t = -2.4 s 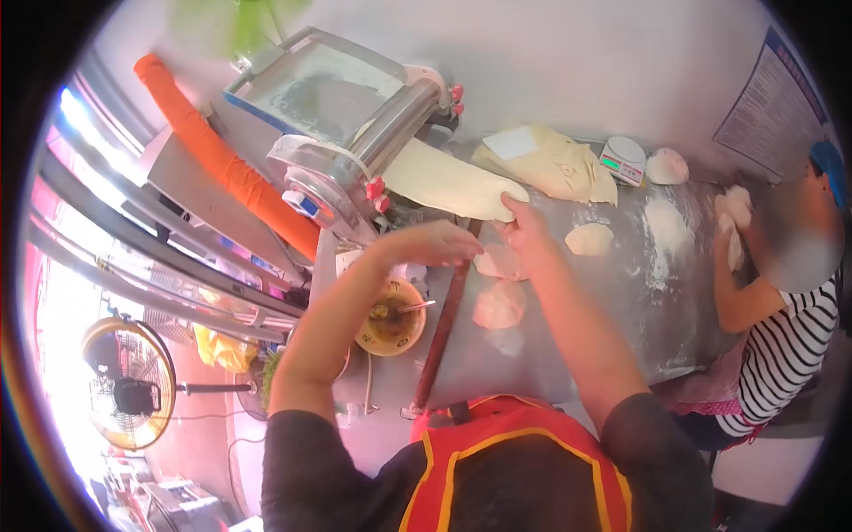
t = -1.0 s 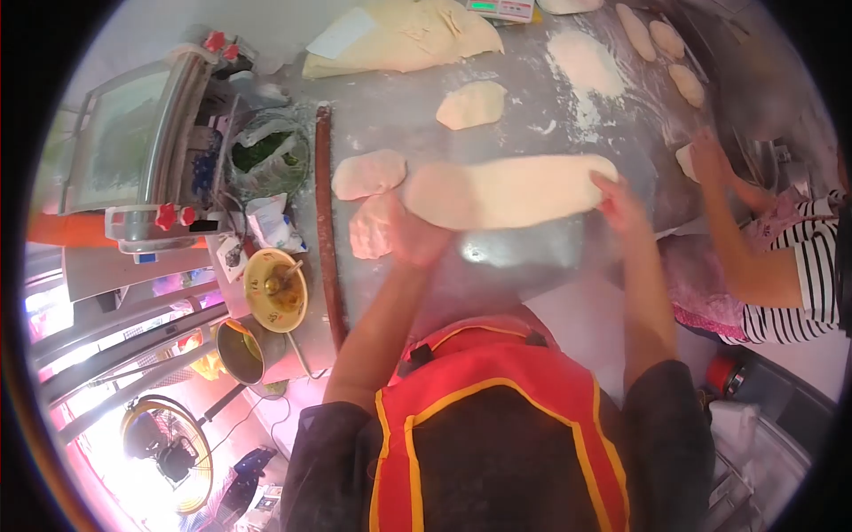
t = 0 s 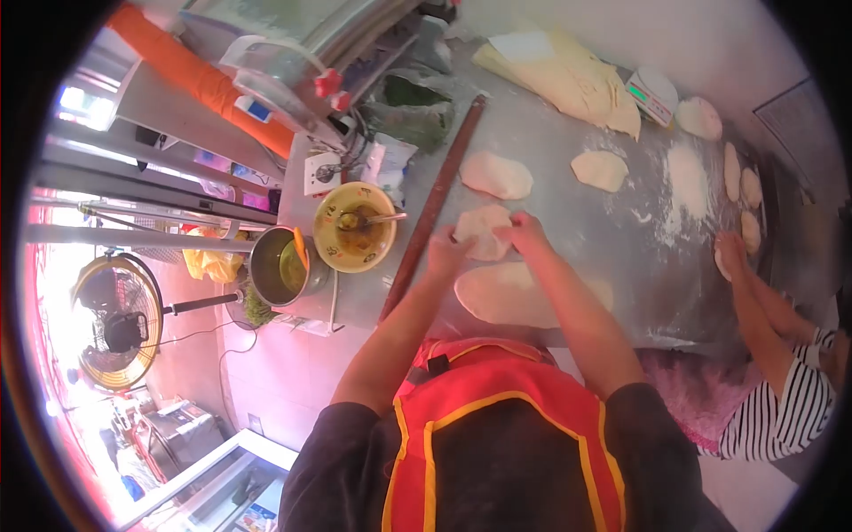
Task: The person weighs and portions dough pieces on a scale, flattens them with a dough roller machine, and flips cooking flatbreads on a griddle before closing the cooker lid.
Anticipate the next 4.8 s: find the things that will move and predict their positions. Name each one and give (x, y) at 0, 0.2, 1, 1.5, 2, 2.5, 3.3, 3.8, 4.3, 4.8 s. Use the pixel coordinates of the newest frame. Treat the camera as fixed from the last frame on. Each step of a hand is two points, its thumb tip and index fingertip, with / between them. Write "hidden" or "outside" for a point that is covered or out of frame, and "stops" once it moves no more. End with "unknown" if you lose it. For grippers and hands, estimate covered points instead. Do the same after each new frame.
pale dough piece: (483, 231) (497, 220) (313, 6) (322, 3) (326, 5) (335, 16) (381, 53) (395, 56) (414, 61) (429, 64)
left hand: (474, 240)/(458, 226) (478, 212)/(464, 195) (290, 9)/(287, 1) (315, 3)/(305, 1) outside (323, 2)/outside (323, 2)/outside (323, 6)/outside outside (471, 141)/(477, 147)
right hand: (496, 231)/(504, 227) (516, 213)/(524, 209) (516, 111)/(525, 98) (420, 72)/(425, 66) (385, 37)/(364, 44) (383, 32)/(365, 33) (416, 65)/(402, 63) (442, 71)/(426, 64) (474, 71)/(459, 59) (484, 69)/(476, 58)

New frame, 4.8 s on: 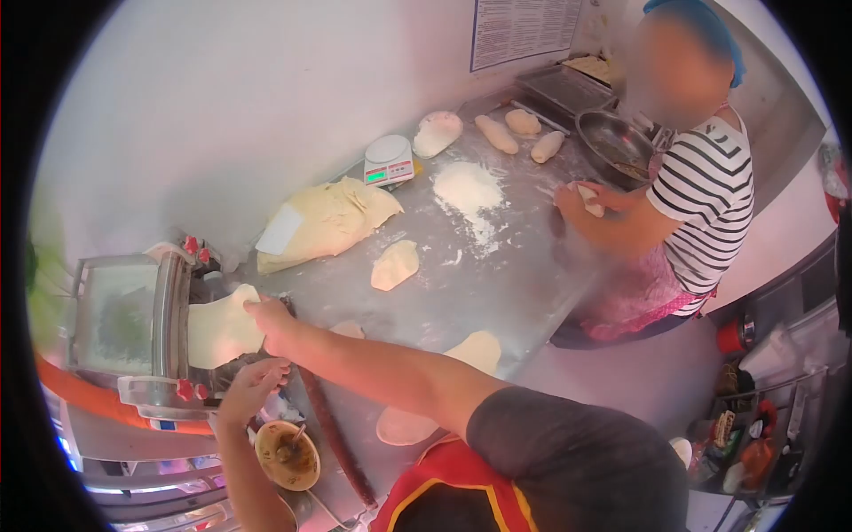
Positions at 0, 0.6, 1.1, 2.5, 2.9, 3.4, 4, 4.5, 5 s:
pale dough piece: (220, 330) (235, 331) (256, 332) (389, 355) (382, 356) stops
pale dough piece: (346, 331) (346, 331) hidden (329, 350) (316, 306) (120, 310) (141, 320) (142, 321) (152, 317)
pale dough piece: (394, 265) (394, 265) (394, 265) (394, 265) (394, 265) (392, 265) (389, 265) (292, 294) hidden
left hand: (268, 369)/(279, 364) (225, 340)/(213, 333) (197, 353)/(202, 333) (345, 371)/(347, 364) (316, 370)/(319, 368) (104, 316)/(110, 306) (140, 330)/(136, 317) (140, 330)/(132, 323) (149, 328)/(139, 326)
right hand: (248, 304)/(240, 298) (268, 306)/(260, 300) (304, 299)/(295, 297) (337, 346)/(332, 331) (303, 309)/(304, 294) (153, 295)/(154, 272) (395, 275)/(396, 251) (278, 319)/(275, 298) (197, 303)/(196, 318)

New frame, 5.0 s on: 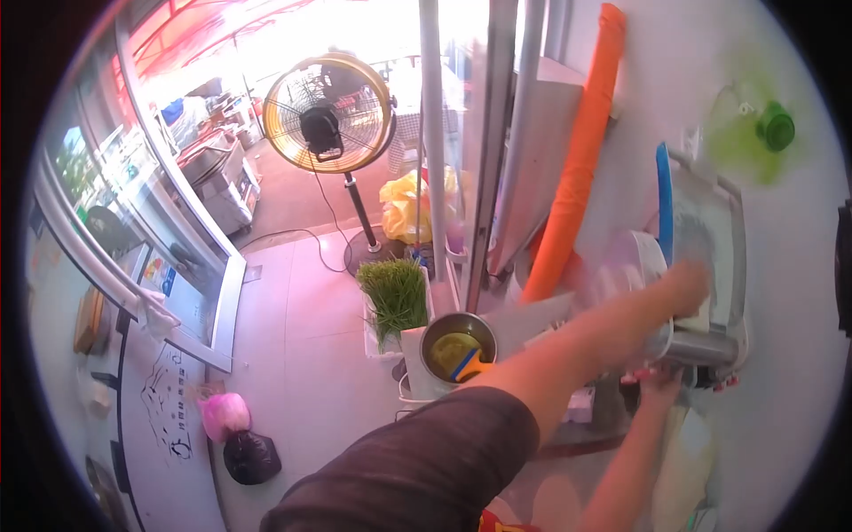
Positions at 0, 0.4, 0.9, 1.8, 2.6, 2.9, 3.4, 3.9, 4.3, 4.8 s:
pale dough piece: (695, 314) (694, 316) (665, 380) (662, 391) (660, 435) (671, 442) (667, 463) (658, 472) (632, 525) (618, 512)
left hand: (692, 315)/(694, 296) (693, 323)/(691, 306) (693, 325)/(692, 308) (692, 327)/(691, 309) (717, 424)/(718, 406) (626, 481)/(623, 482) (675, 389)/(691, 390) (677, 399)/(688, 400) (635, 488)/(644, 482) (611, 477)/(611, 463)
right hand: (683, 362)/(668, 350) (679, 371)/(672, 361) (667, 379)/(658, 375) (652, 426)/(656, 419) (661, 469)/(666, 456) (670, 482)/(676, 468) (647, 504)/(654, 491) (631, 515)/(634, 503) outside (635, 519)/(646, 519)

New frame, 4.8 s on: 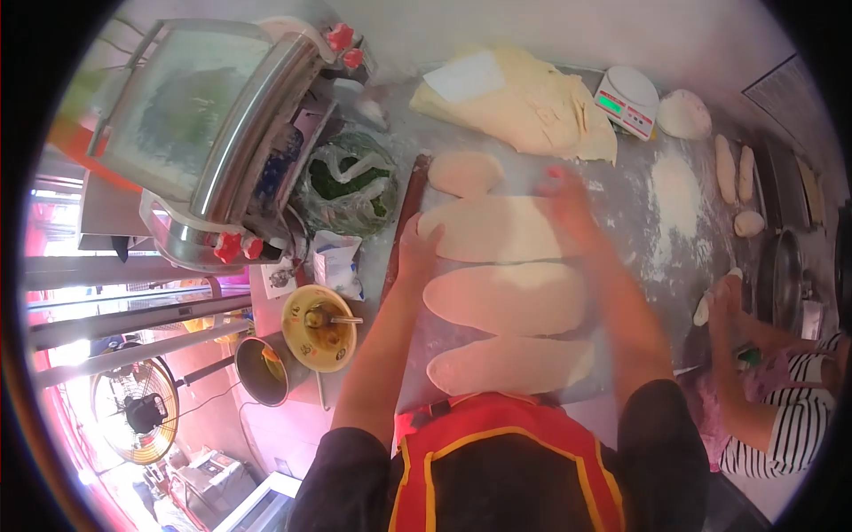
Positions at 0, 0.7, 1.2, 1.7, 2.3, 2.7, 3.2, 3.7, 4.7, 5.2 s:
pale dough piece: (498, 229) (459, 276) stops
pale dough piece: (465, 173) (476, 199) (178, 92) (213, 116) (207, 123) (208, 125) (229, 122) (323, 157) (329, 166) (337, 176)
left hand: (440, 226)/(427, 215) (445, 204)/(470, 181) (150, 102)/(147, 101) (191, 131)/(194, 110) (185, 141)/(186, 128) (192, 142)/(189, 127) (211, 135)/(198, 128) (215, 140)/(204, 124) (210, 151)/(201, 135) (206, 150)/(196, 142)
right hand: (540, 190)/(550, 172) (488, 200)/(502, 172) (409, 230)/(444, 166) (358, 284)/(369, 238) (295, 114)/(282, 126) (297, 122)/(285, 127) (266, 173)/(273, 149) (334, 130)/(342, 134) (380, 162)/(375, 155) (408, 183)/(404, 171)

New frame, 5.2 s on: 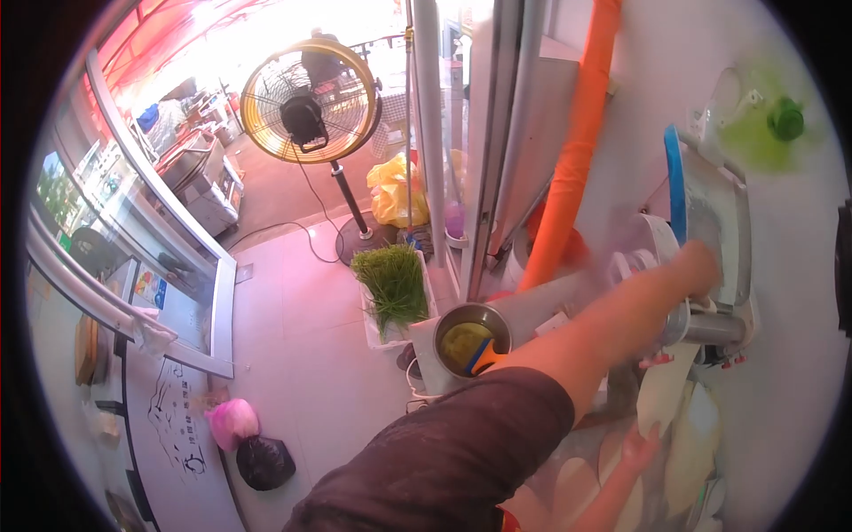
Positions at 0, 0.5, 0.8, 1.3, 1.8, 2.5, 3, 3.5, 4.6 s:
pale dough piece: (664, 386) (676, 416) (678, 413) (656, 420) (626, 511) outside outside stops
left hand: (702, 308)/(699, 285) (687, 428)/(690, 421) (673, 412)/(678, 417) (674, 344)/(686, 353) (669, 464)/(670, 470) outside outside (585, 379)/(580, 371) (274, 484)/(268, 482)
right hand: (655, 423)/(656, 414) (685, 449)/(681, 437) (682, 464)/(685, 450) (649, 483)/(650, 470) outside outside outside outside (409, 468)/(413, 455)

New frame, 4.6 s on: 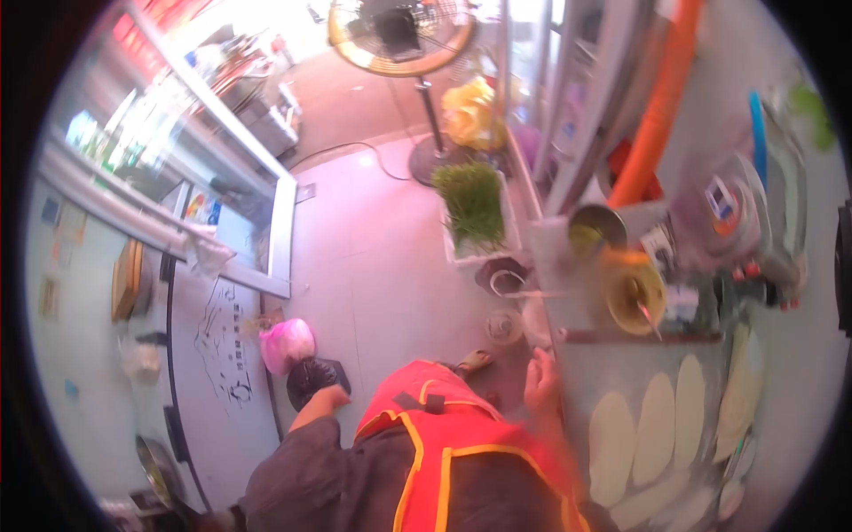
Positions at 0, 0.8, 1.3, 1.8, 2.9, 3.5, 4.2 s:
round steel cooker lid with bar handle: (242, 82) (242, 82) (242, 82) (242, 82) (235, 84) (230, 96) (233, 86)
metal tongs: hidden hidden hidden hidden (257, 93) (257, 93) (291, 55)
left hand: (351, 402)/(342, 401) (282, 242)/(285, 246) (262, 199)/(265, 205) (269, 121)/(271, 125) (272, 71)/(270, 74) stops
right hand: (535, 365)/(540, 351) (433, 257)/(441, 257) (340, 126)/(343, 128) (354, 103)/(358, 104) (301, 55)/(303, 55) (256, 85)/(255, 83) (294, 52)/(298, 52)

